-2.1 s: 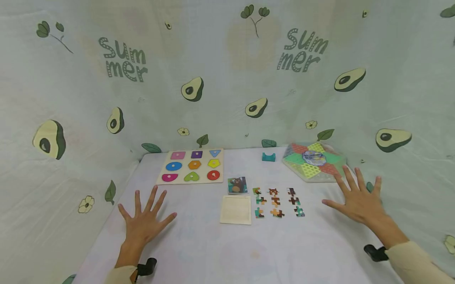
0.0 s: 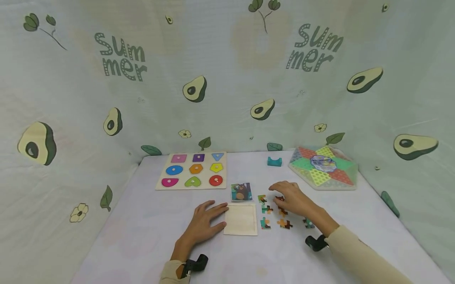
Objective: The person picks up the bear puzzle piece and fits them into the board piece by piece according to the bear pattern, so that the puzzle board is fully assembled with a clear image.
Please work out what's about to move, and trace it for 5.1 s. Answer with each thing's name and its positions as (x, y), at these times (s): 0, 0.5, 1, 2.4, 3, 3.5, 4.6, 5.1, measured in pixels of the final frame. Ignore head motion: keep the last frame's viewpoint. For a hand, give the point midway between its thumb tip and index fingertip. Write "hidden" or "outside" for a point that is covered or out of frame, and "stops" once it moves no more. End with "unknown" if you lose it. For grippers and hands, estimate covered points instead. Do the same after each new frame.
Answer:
green and brown corner puzzle piece: (262, 198) (262, 198) (261, 198) (256, 197) (249, 201) (245, 204) (236, 207) (234, 208)
right hand: (273, 197) (267, 198) (265, 201) (259, 201) (252, 206) (247, 208) (239, 212) (236, 214)

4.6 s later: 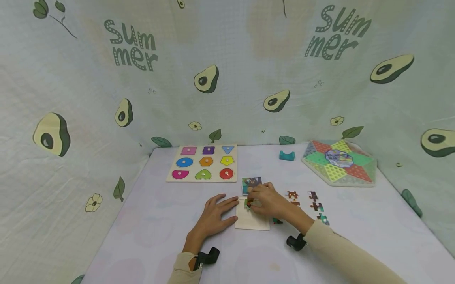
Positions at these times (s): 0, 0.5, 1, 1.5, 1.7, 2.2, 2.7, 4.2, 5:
right hand: (251, 208) (248, 209) (245, 208) (254, 200) (262, 198) (282, 197) (293, 196) (296, 196) (293, 195)

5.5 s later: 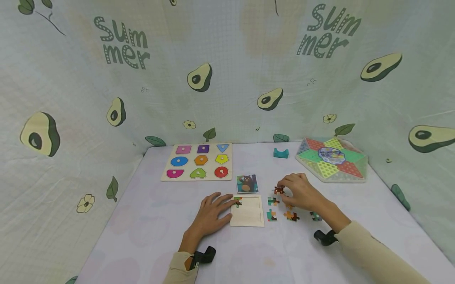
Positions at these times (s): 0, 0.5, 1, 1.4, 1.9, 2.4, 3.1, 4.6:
reddish brown bear-face puzzle piece: (279, 190) (272, 192) (266, 193) (262, 195) (257, 196) (253, 197) (250, 198) (244, 200)
right hand: (282, 194) (275, 195) (269, 197) (264, 198) (259, 200) (256, 201) (252, 202) (248, 204)

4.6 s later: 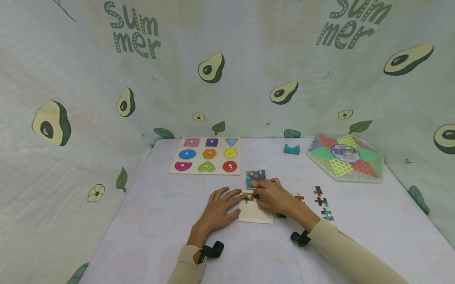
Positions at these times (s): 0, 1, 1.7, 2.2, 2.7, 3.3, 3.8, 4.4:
left hand: (244, 205) (254, 204) unknown
right hand: (257, 201) (269, 198) (298, 194) (310, 194) (319, 193) (324, 192) (323, 192) (320, 189)

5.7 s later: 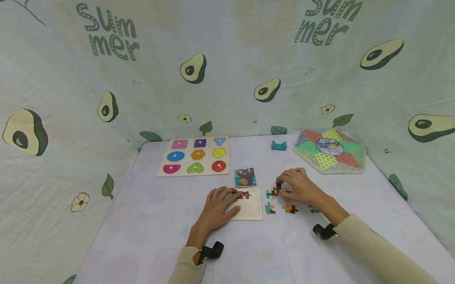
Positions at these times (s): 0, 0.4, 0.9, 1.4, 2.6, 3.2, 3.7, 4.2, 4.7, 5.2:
dark brown and purple corner puzzle piece: (278, 186) (272, 188) (266, 189) (260, 191) (255, 193) stops
right hand: (281, 190) (275, 192) (268, 193) (263, 193) (256, 196) (256, 197) (256, 198) (272, 194) stops

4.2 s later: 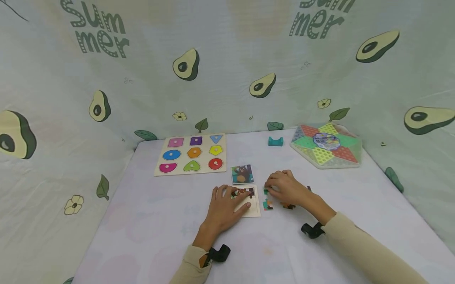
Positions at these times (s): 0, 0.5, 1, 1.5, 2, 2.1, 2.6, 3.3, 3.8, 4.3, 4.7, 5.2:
teal and brown edge puzzle piece: (268, 191) (268, 191) (268, 190) (269, 189) (269, 187) (268, 188) (260, 189) (245, 192) (238, 195) (235, 197) stops
left hand: (251, 200) (244, 199) (239, 204) unknown
right hand: (269, 191) (271, 193) (271, 193) (271, 192) (272, 191) (272, 191) (262, 193) (246, 197) (241, 198) (236, 200) (236, 203) (236, 205)

